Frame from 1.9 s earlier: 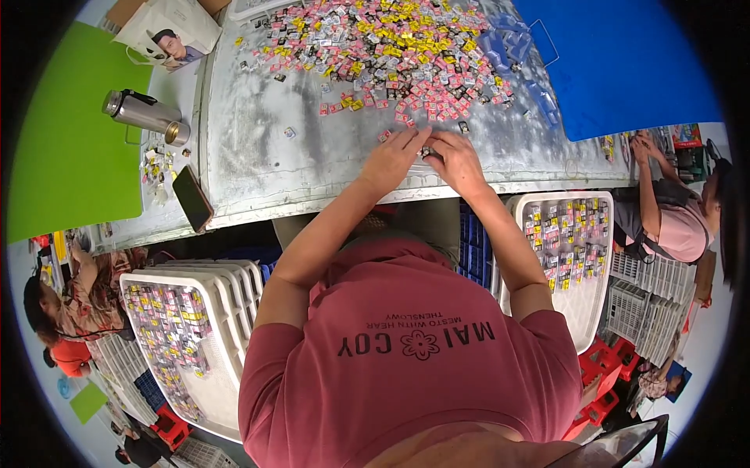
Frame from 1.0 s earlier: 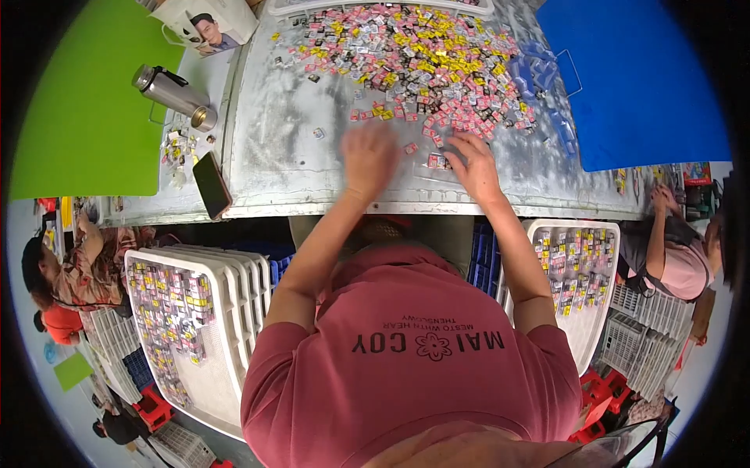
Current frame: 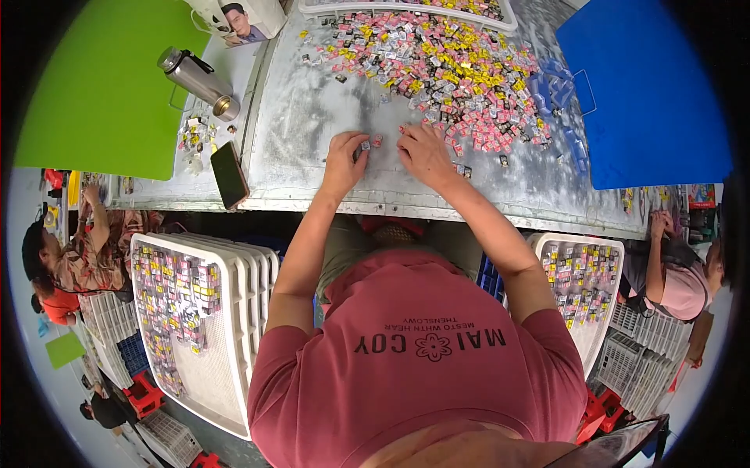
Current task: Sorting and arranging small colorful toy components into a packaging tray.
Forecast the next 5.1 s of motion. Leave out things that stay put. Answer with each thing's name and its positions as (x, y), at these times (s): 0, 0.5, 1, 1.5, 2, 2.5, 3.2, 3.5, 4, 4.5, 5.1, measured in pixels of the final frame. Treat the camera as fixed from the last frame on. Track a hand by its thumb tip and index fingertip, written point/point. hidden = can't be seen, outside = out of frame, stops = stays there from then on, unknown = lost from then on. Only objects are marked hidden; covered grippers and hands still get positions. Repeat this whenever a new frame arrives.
left hand: (363, 152)/(365, 137) (361, 152)/(358, 135) (362, 152)/(358, 134) (359, 149)/(357, 132) (360, 154)/(357, 137) (364, 161)/(363, 145) (373, 161)/(369, 144) (372, 162)/(365, 147) (377, 159)/(369, 144) (373, 163)/(367, 147) (381, 163)/(378, 144)
right hand: (400, 152)/(401, 145) (367, 112)/(371, 85) (409, 73)/(423, 55) (381, 134)/(374, 114) (390, 150)/(386, 140) (389, 159)/(388, 145) (393, 149)/(386, 133) (386, 159)/(379, 146) (386, 131)/(384, 123) (377, 137)/(377, 126) (401, 156)/(397, 148)

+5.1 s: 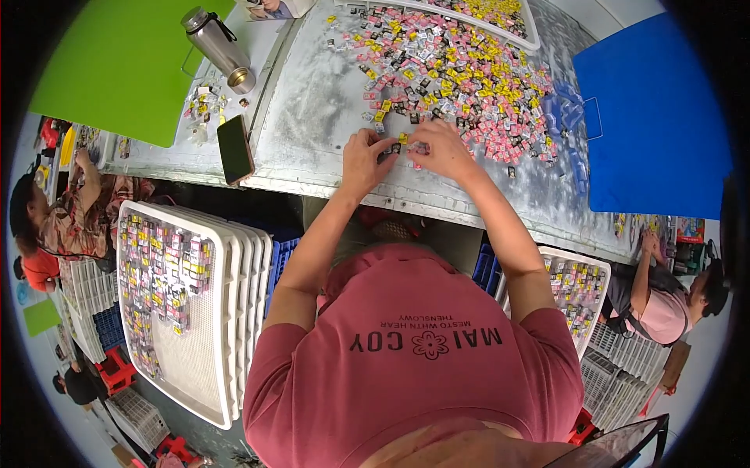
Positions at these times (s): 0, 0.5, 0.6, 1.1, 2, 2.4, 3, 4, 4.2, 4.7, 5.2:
row of small colorful toy tiles: (390, 150) (392, 148) (393, 148) (393, 147) (386, 148) (386, 149) (370, 152) (382, 150) stops
left hand: (393, 158)/(393, 138) (393, 155)/(391, 139) (392, 156)/(390, 139) (384, 155)/(380, 135) (374, 159)/(370, 141) (375, 159)/(374, 141) (366, 159)/(363, 145) stops
right hand: (415, 154)/(412, 145) (406, 149)/(405, 136) (405, 154)/(401, 140) (415, 154)/(412, 140) (417, 140)/(411, 127) (429, 133)/(425, 122) (381, 153)/(384, 141) (430, 138)/(426, 127) (426, 142)/(421, 130) (436, 136)/(433, 126) (428, 139)/(426, 123)

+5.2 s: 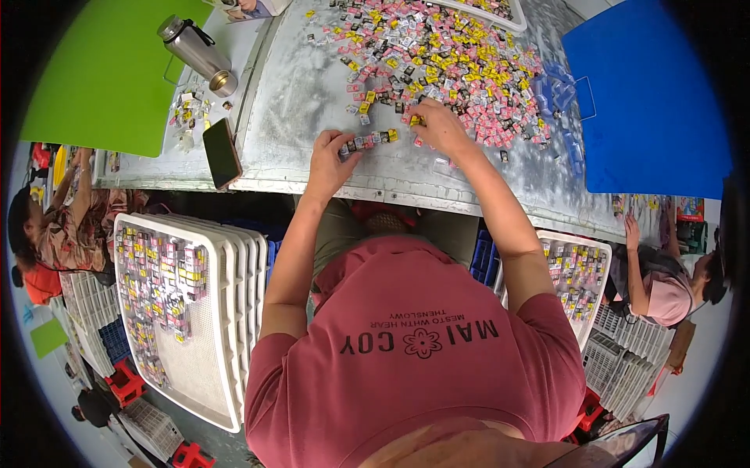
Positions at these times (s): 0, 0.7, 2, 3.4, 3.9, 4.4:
small yellow toy tile: (415, 119) hidden (460, 181) hidden hidden hidden
left hand: (356, 154)/(351, 135) (358, 149)/(353, 133) (444, 185)/(447, 173) (318, 170)/(312, 156) (343, 160)/(336, 141) (356, 155)/(352, 139)
right hand: (415, 127)/(412, 112) (403, 127)/(395, 105) (456, 187)/(457, 176) (330, 162)/(328, 159) (393, 143)/(383, 123) (386, 146)/(375, 133)

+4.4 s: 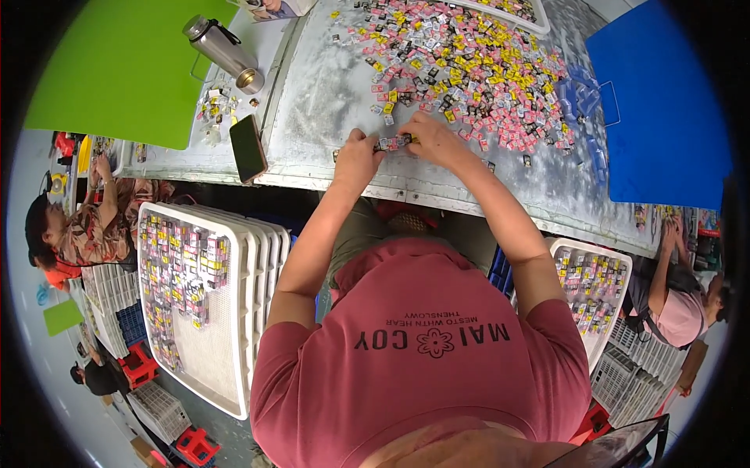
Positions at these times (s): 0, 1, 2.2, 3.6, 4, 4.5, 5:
small black toy tile: hidden hidden hidden hidden hidden (409, 109) (424, 139)
left hand: (380, 155)/(377, 139) (370, 143)/(370, 123) (394, 135)/(389, 120) (372, 156)/(369, 138) (372, 153)/(374, 136) (389, 151)/(389, 132) (396, 148)/(397, 132)
right hand: (410, 147)/(400, 134) (379, 144)/(382, 138) (435, 153)/(442, 142) (394, 153)/(386, 144) (400, 126)/(399, 117) (409, 113)/(407, 103) (422, 143)/(425, 136)

